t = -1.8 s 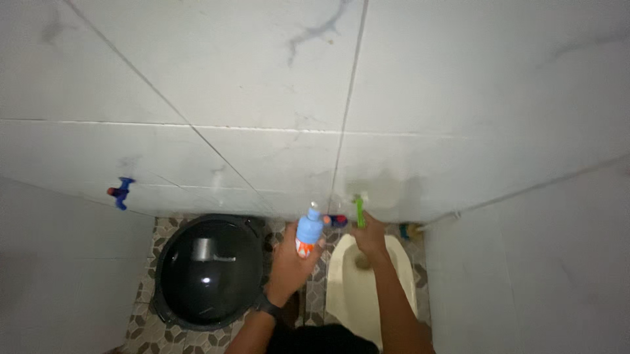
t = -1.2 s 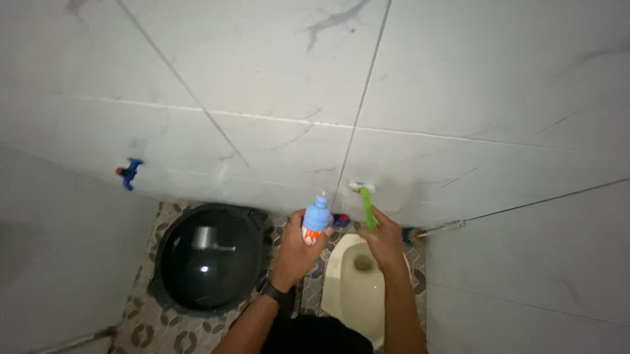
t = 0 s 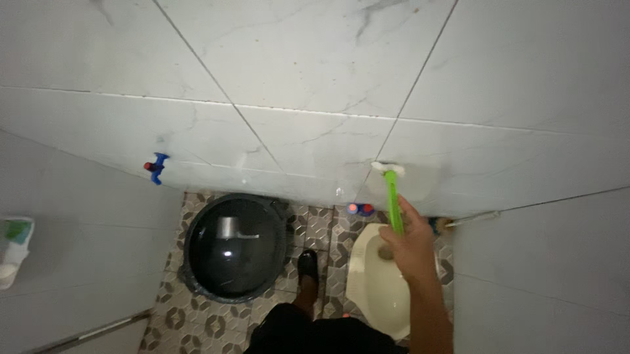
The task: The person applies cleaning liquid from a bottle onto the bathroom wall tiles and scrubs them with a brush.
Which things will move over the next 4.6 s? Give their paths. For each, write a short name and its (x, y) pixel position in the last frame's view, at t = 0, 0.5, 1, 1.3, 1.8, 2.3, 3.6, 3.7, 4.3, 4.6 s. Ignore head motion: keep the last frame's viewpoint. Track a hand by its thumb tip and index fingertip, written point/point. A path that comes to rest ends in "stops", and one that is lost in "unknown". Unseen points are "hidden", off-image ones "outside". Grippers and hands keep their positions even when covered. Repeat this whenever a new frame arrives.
blue cleaner bottle: hidden hidden hidden hidden (317, 247) (329, 244) (347, 243) (347, 248) (408, 213) (423, 184)
green scrub brush: (394, 200) (377, 205) (380, 206) (390, 190) (389, 194) (399, 191) (430, 192) (421, 197) (472, 213) (479, 216)
left hand: (366, 281)/(361, 260) (342, 307)/(343, 281) (335, 321)/(339, 291) (352, 328)/(357, 293) (333, 240)/(329, 236) (345, 241)/(340, 239) (361, 248)/(360, 229) (359, 258)/(357, 215) (388, 229)/(402, 204) (422, 196)/(433, 182)
right hand: (383, 235)/(401, 200) (366, 226)/(383, 204) (366, 227)/(380, 204) (384, 224)/(395, 194) (379, 214)/(386, 192) (391, 210)/(400, 190) (424, 219)/(431, 195) (412, 214)/(420, 194) (462, 237)/(471, 213) (473, 242)/(481, 215)

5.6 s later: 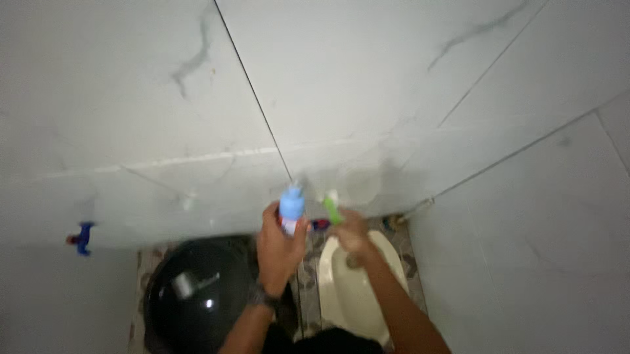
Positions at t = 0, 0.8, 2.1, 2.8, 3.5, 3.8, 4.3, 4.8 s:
blue cleaner bottle: (290, 214) (252, 234) (282, 258) (305, 253) (312, 253) (316, 254) (282, 253) (266, 256)
green scrub brush: (333, 209) (317, 202) (339, 205) (381, 206) (388, 202) (382, 205) (350, 203) (335, 207)
left hand: (304, 221)/(280, 203) (268, 235)/(243, 222) (291, 258)/(278, 239) (319, 254)/(303, 234) (329, 258)/(312, 241) (331, 257)/(313, 237) (294, 252)/(279, 240) (279, 254)/(262, 235)
right hand: (327, 233)/(338, 208) (303, 218)/(317, 197) (334, 227)/(345, 203) (378, 230)/(383, 207) (388, 230)/(391, 204) (378, 225)/(383, 201) (353, 231)/(356, 202) (333, 238)/(339, 206)

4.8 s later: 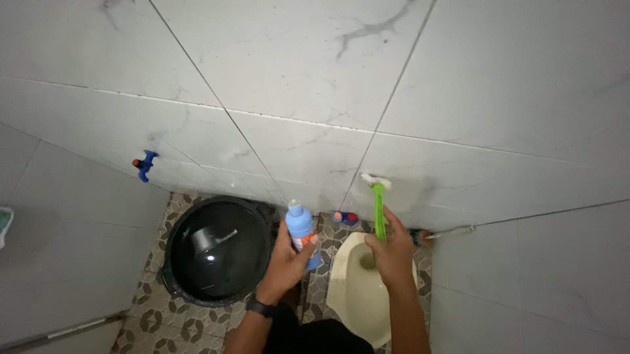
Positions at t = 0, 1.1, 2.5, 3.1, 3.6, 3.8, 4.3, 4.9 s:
blue cleaner bottle: (302, 236) (303, 239) (302, 238) (297, 242) (302, 244) (300, 242) (296, 251) (298, 255)
green scrub brush: (379, 208) (359, 201) (353, 212) (366, 204) (358, 203) (375, 200) (366, 200) (366, 212)
left hand: (315, 238)/(303, 215) (316, 236)/(313, 221) (319, 239)/(314, 230) (313, 241)/(308, 225) (317, 245)/(314, 231) (315, 240)/(310, 229) (309, 252)/(307, 237) (313, 255)/(310, 245)
right hand: (369, 239)/(383, 209) (354, 220)/(360, 202) (351, 223)/(349, 216) (349, 219)/(354, 214) (344, 216)/(348, 211) (362, 219)/(366, 210) (353, 214)/(364, 201) (355, 232)/(362, 216)

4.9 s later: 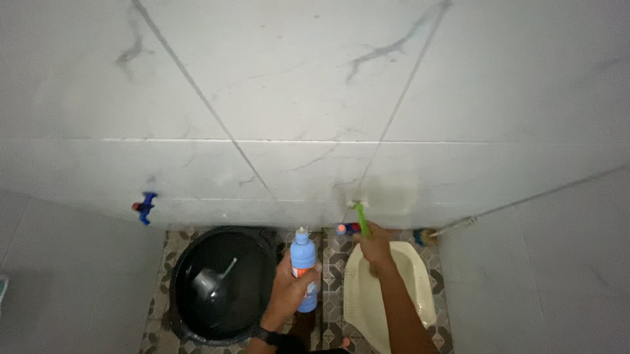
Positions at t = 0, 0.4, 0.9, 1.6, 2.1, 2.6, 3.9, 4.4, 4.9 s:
blue cleaner bottle: (303, 270) (299, 266) (282, 242) (121, 42) hidden hidden hidden hidden hidden
green scrub brush: (361, 218) (390, 217) (443, 198) (489, 133) (318, 28) outside hidden (320, 3) (291, 152)
left hand: (318, 268)/(314, 259) (315, 262)/(307, 246) (300, 239)/(277, 218) (164, 90)/outside outside unknown
right hand: (354, 239)/(358, 223) (383, 238)/(391, 222) (443, 230)/(445, 208) (505, 224)/(490, 181) (323, 232)/(377, 86) (314, 91)/outside (304, 7)/outside (295, 117)/(331, 47) (276, 200)/(294, 157)

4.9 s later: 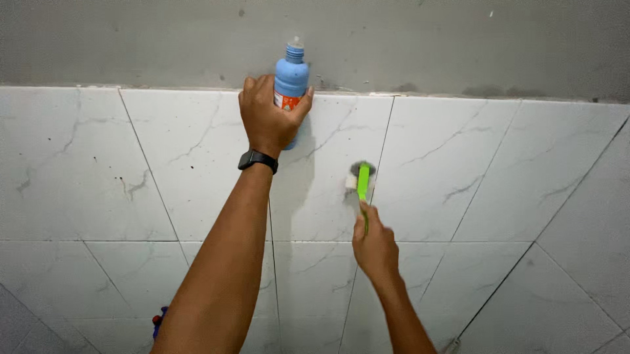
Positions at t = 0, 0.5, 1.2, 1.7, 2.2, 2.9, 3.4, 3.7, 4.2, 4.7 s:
green scrub brush: (362, 199) (371, 155) (373, 190) (388, 137) (386, 120) (385, 119) (383, 147) (377, 154) (375, 129) (367, 127)
left hand: (311, 91)/(287, 96) (309, 89)/(284, 95) (309, 95)/(285, 97) (310, 92)/(285, 95) (310, 88)/(287, 93) (309, 88)/(286, 91) (310, 91)/(286, 93) (304, 88)/(280, 92) (303, 102)/(278, 100) (304, 109)/(277, 99)
right hand: (359, 217)/(361, 204) (366, 177)/(370, 160) (370, 210)/(372, 197) (384, 165)/(386, 150) (383, 149)/(385, 131) (384, 150)/(387, 133) (382, 175)/(386, 159) (374, 179)/(378, 160) (370, 153)/(377, 139) (364, 151)/(371, 137)

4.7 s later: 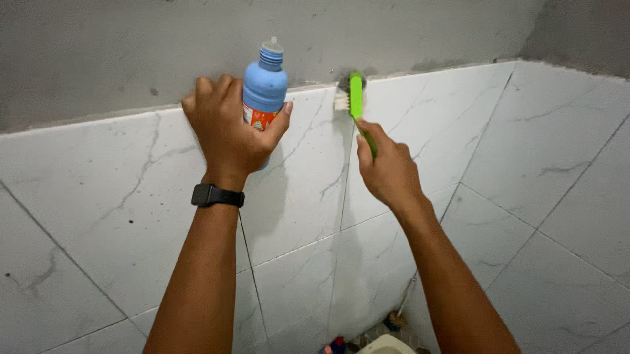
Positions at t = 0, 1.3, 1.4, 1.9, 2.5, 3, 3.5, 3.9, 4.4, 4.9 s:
green scrub brush: (357, 117) (359, 150) (365, 126) (363, 148) (359, 131) (370, 143) (372, 149) (363, 127) (351, 111) (354, 134)
left hand: (291, 108)/(254, 101) (293, 105)/(260, 102) (292, 106)/(260, 104) (295, 106)/(265, 102) (299, 101)/(270, 97) (299, 104)/(272, 98) (291, 107)/(268, 101) (289, 109)/(261, 107) (289, 107)/(257, 102) (285, 105)/(252, 97)
right hand: (361, 144)/(361, 127) (362, 176)/(360, 156) (367, 154)/(365, 132) (367, 173)/(365, 152) (365, 158)/(359, 139) (375, 167)/(371, 149) (379, 171)/(375, 152) (370, 156)/(366, 137) (356, 144)/(354, 122) (359, 161)/(359, 141)

